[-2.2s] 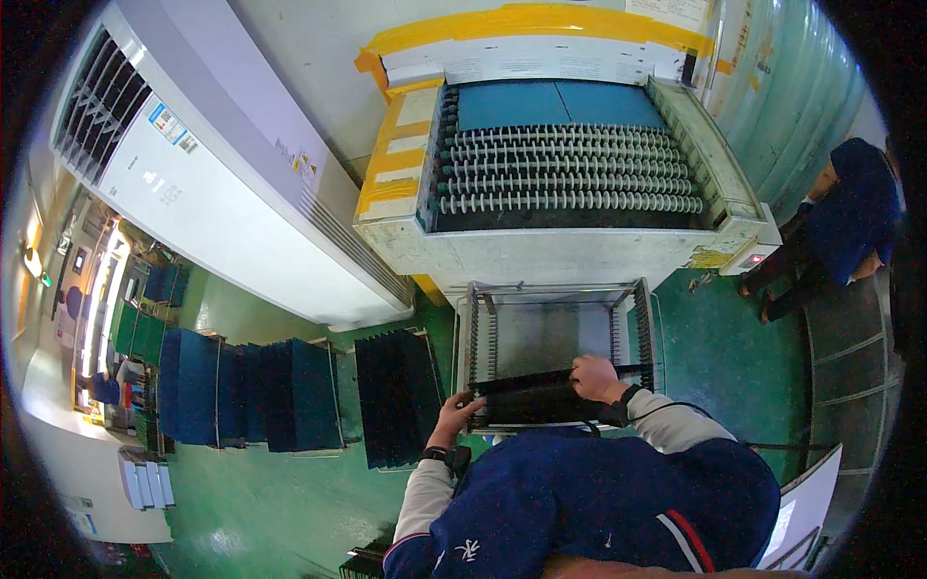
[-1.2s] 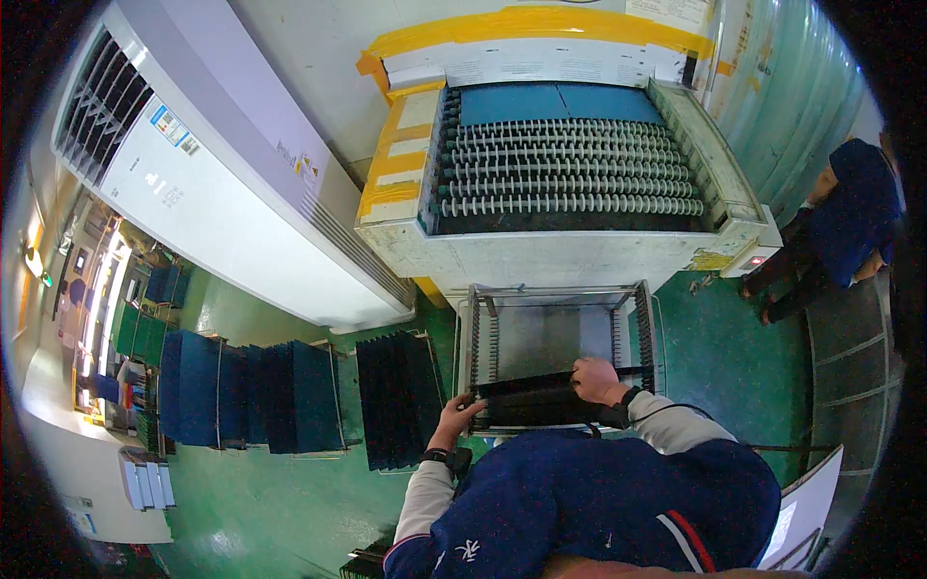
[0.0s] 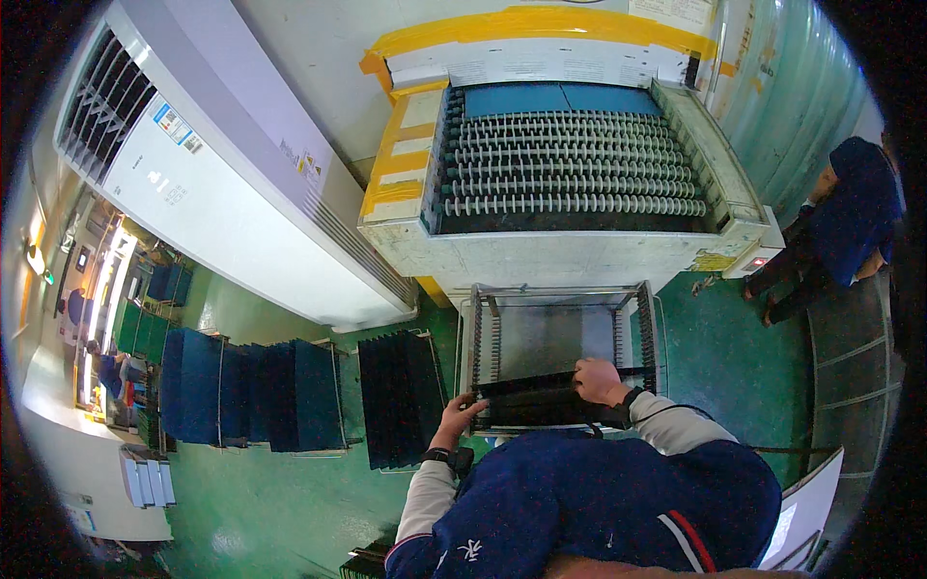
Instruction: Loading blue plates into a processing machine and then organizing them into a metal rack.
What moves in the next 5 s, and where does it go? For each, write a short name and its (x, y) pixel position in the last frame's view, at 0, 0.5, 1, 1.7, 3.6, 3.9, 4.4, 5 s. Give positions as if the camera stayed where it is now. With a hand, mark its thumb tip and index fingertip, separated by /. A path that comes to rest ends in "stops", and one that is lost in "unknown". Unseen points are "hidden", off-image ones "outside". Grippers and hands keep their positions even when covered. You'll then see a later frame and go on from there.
blue rectangular plate: (543, 382) (543, 381) (542, 382) (543, 382) (573, 214) (567, 203) (550, 164) (548, 131)
blue rectangular plate: (547, 385) (547, 384) (547, 385) (547, 385) (565, 220) (562, 211) (616, 161) (632, 145)
left hand: (483, 403)/(474, 395) (484, 403)/(474, 396) (484, 403)/(473, 396) (484, 402)/(472, 395) (479, 336)/(506, 337) (478, 301)/(484, 293) (470, 236)/(457, 225) (525, 227)/(506, 190)
right hand: (579, 387)/(581, 384) (579, 387)/(581, 383) (579, 387)/(580, 383) (579, 386)/(579, 383) (608, 227)/(602, 230) (590, 186)/(588, 187) (657, 175)/(666, 166) (645, 195)/(654, 174)

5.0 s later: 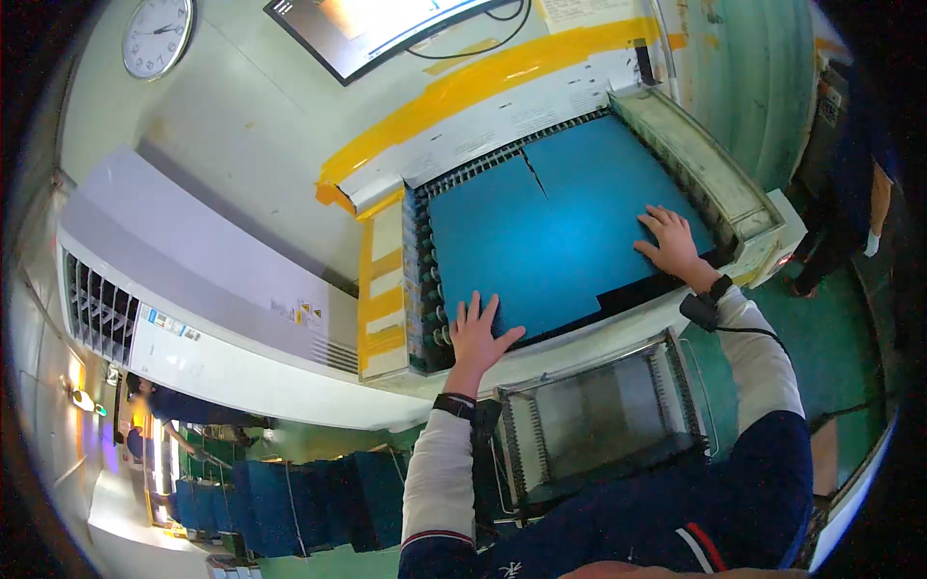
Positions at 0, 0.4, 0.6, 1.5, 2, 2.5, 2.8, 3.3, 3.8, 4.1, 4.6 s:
blue rectangular plate: (500, 249) (499, 238) (499, 233) (482, 203) stops
blue rectangular plate: (608, 200) (610, 196) (609, 193) (593, 176) stops
right hand: (641, 247)/(645, 217) (641, 240)/(643, 212) (638, 235)/(640, 207) (618, 372)/(607, 358) (629, 483)/(625, 467) (625, 479)/(626, 464) (627, 473)/(630, 468) (627, 475)/(628, 473) stops

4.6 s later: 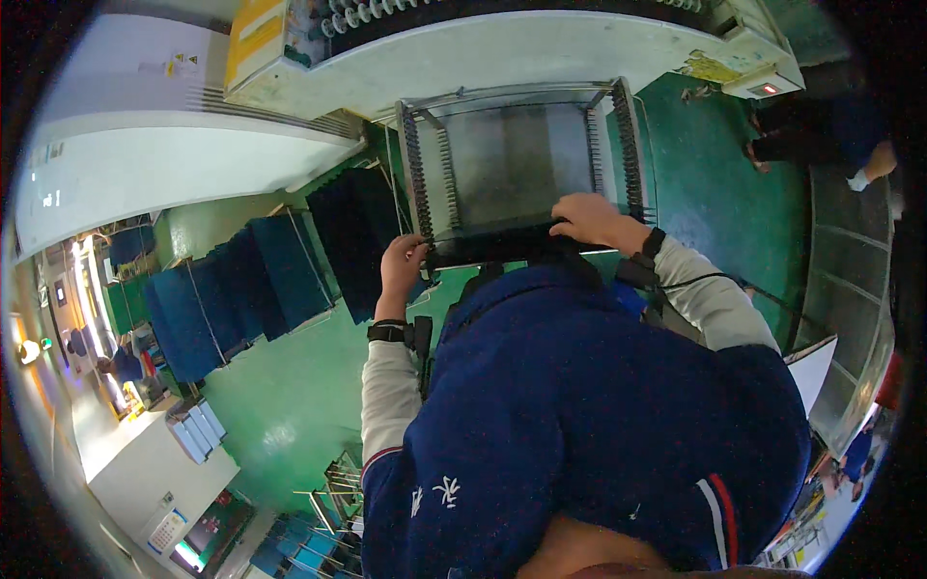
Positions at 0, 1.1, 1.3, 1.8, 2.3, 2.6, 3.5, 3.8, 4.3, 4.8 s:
blue rectangular plate: (504, 243) (476, 58) (483, 57) (489, 63) (498, 52) (460, 33) outside outside outside outside
blue rectangular plate: (507, 237) (486, 59) (497, 54) (499, 67) (509, 57) (574, 33) (613, 11) (621, 8) (621, 5) (614, 1)
left hand: (426, 246)/(422, 241) (307, 155)/(242, 130) (390, 192)/(369, 175) (419, 198)/(424, 190) (414, 192)/(416, 178) (371, 175)/(373, 168) (356, 158)/(347, 135) (357, 149)/(350, 126) (359, 129)/(353, 109) (360, 126)/(350, 105)
right hand: (556, 232)/(563, 221) (615, 87)/(625, 85) (594, 48)/(587, 49) (596, 66)/(573, 79) (629, 85)/(602, 93) (691, 83)/(659, 84) (625, 119)/(613, 127) (643, 109)/(636, 119) (643, 101)/(638, 111) (640, 96)/(632, 106)

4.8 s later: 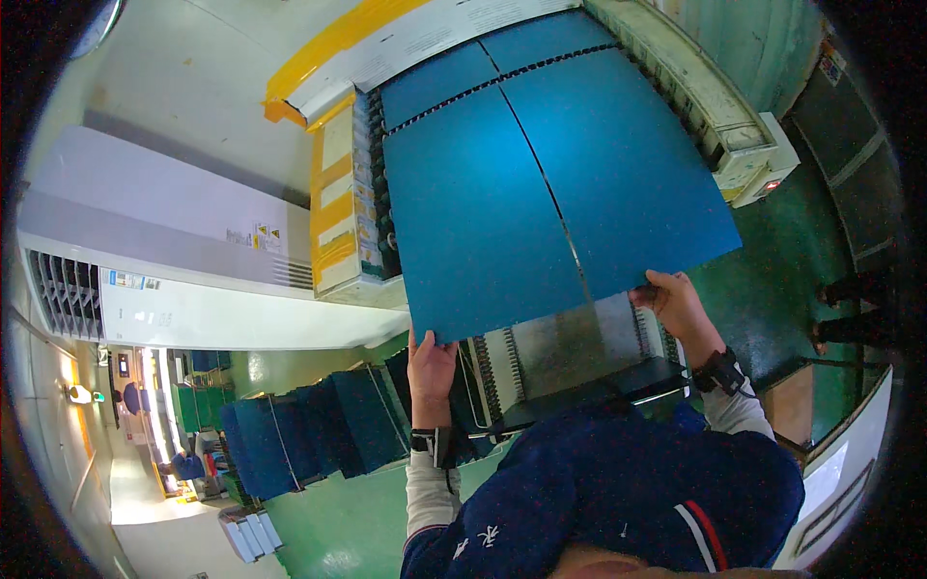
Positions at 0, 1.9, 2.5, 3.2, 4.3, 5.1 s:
blue rectangular plate: (475, 211) (485, 257) stops
blue rectangular plate: (620, 168) (561, 242) stops
left hand: (430, 334)/(420, 314) (436, 385)/(436, 375) (512, 431)/(497, 419) (506, 424)/(498, 419) (524, 407)/(511, 406) (363, 504)/(365, 495)
right hand: (652, 270)/(646, 281) (621, 278)/(609, 283) (614, 384)/(615, 368) (623, 405)/(624, 383) (638, 375)/(635, 371) (634, 355)/(635, 347)

